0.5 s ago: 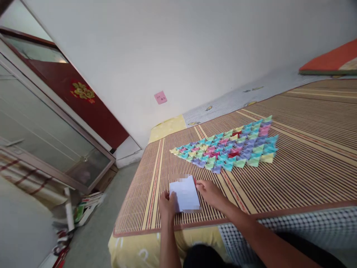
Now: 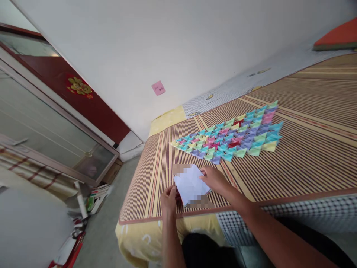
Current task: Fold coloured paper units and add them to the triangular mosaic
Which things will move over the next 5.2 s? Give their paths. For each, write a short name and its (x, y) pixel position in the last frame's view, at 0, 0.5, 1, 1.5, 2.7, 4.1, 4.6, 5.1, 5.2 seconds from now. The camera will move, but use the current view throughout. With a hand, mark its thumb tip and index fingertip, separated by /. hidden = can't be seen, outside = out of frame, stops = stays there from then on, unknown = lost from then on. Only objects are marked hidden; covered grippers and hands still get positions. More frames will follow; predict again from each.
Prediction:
stack of coloured paper squares: (191, 185) (187, 188) (187, 206) (185, 201) (184, 186) (187, 195) (185, 186) (171, 187) (172, 190)
left hand: (173, 185)/(175, 187) (172, 188)/(172, 190) (182, 208)/(184, 213) (176, 213)/(174, 215) (178, 191)/(174, 187) (172, 202)/(172, 200) (175, 194)/(168, 188) (183, 199)/(177, 204) (183, 201)/(178, 207)
right hand: (199, 176)/(200, 174) (192, 178)/(194, 176) (188, 189)/(191, 188) (187, 177)/(194, 186) (191, 185)/(191, 183) (191, 189)/(185, 186) (189, 180)/(187, 178) (195, 170)/(183, 178) (192, 174)/(188, 182)

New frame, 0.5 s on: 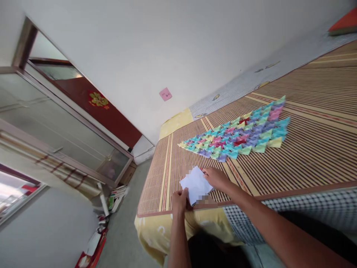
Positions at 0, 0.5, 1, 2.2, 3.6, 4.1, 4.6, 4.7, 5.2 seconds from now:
stack of coloured paper squares: (196, 185) (196, 201) (194, 195) (192, 182) (193, 187) (191, 179) (179, 181) (180, 183) (187, 188)
left hand: (183, 185)/(182, 187) (192, 203)/(194, 206) (187, 207)/(185, 208) (187, 186)/(183, 184) (181, 194)/(180, 192) (183, 186)/(177, 182) (190, 192)/(186, 196) (191, 194)/(186, 198) (192, 195)/(189, 192)
right hand: (200, 176)/(202, 174) (197, 186)/(200, 185) (195, 174)/(203, 183) (198, 181)/(198, 179) (196, 181)/(191, 179) (194, 174)/(193, 173) (197, 164)/(189, 173) (194, 167)/(193, 176) (188, 183)/(196, 181)

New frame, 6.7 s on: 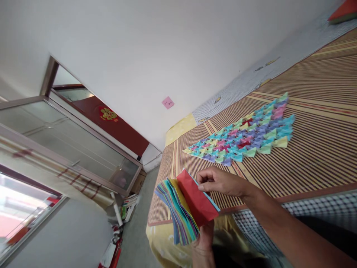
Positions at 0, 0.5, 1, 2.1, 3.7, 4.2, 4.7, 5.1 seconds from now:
stack of coloured paper squares: (182, 210) (185, 203) (192, 190) (181, 200) (174, 224) (168, 225) (180, 211) (186, 203)
yellow paper square: (180, 199) hidden hidden hidden (175, 215) (168, 219) (180, 201) (190, 199)
red and light blue paper squares: (197, 199) (198, 197) hidden (195, 194) (192, 209) (185, 206) (193, 203) (196, 195)
right hand: (198, 190)/(204, 191) (198, 189)/(206, 189) (194, 183)/(204, 184) (197, 185)/(203, 186) (191, 198)/(198, 197) (195, 194)/(200, 196) (189, 196)/(192, 192) (195, 186)/(183, 183)

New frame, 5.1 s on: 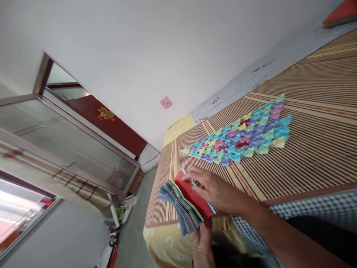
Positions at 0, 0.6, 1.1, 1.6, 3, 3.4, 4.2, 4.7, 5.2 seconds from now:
stack of coloured paper squares: (184, 205) (187, 204) (181, 204) (184, 206) (201, 180) (203, 185) (206, 193) stops
yellow paper square: (189, 200) (192, 196) (191, 193) (196, 195) (229, 146) (219, 154) (200, 177) stops
red and light blue paper squares: (195, 196) (206, 203) (188, 172) (213, 205) hidden hidden (190, 163) (186, 177) (187, 176)
left hand: (196, 206)/(192, 192) (194, 208)/(191, 193) (191, 206)/(189, 192) (194, 207)/(189, 193) (197, 183)/(196, 183) (194, 182)/(193, 183) (195, 174)/(195, 171) (193, 176)/(192, 175) (193, 177)/(191, 176)
right hand: (194, 187)/(182, 184) (194, 189)/(194, 193) (194, 184)/(196, 185) (194, 186)/(199, 187) (238, 136)/(238, 135) (226, 146)/(228, 144) (200, 168)/(203, 167) (202, 165)/(203, 165) (202, 164)/(204, 164)

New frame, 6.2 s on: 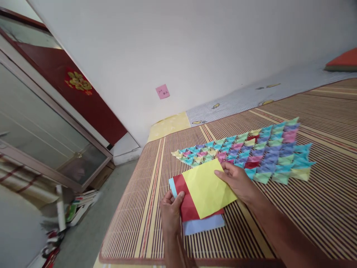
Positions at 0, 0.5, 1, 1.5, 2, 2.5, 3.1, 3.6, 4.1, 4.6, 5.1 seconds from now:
yellow paper square: (210, 188) (207, 183) (203, 187) (204, 190) (203, 190) (219, 178) (218, 175) (210, 183) (204, 184) (198, 173) (190, 175)
red and light blue paper squares: (187, 203) (202, 197) (196, 195) (193, 201) (197, 200) (208, 200) (211, 211) stops
left hand: (186, 191)/(183, 189) (189, 190)/(180, 182) (186, 191)/(180, 185) (188, 192)/(184, 189) (187, 193)/(181, 190) (189, 196)/(184, 195) (172, 187)/(171, 189) (202, 193)/(202, 185) (186, 188)/(184, 194) (182, 189)/(181, 195) (186, 184)/(182, 177)
right hand: (214, 172)/(217, 172) (213, 167)/(213, 166) (210, 172)/(207, 168) (211, 176)/(207, 173) (211, 175)/(207, 172) (224, 167)/(220, 164) (225, 163)/(220, 158) (216, 169)/(211, 166) (220, 168)/(221, 169) (220, 170)/(221, 171) (213, 176)/(222, 180)

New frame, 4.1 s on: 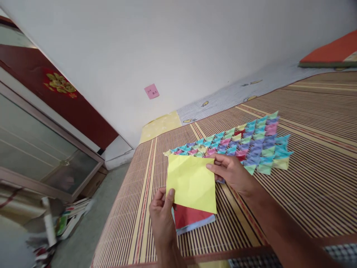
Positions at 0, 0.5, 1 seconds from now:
yellow paper square: (191, 183) (185, 172) (177, 176)
left hand: (173, 189)/(173, 195) (170, 191)/(170, 197) (173, 185)/(170, 178)
right hand: (205, 166)/(207, 167) (205, 168)/(206, 169) (199, 174)/(207, 178)

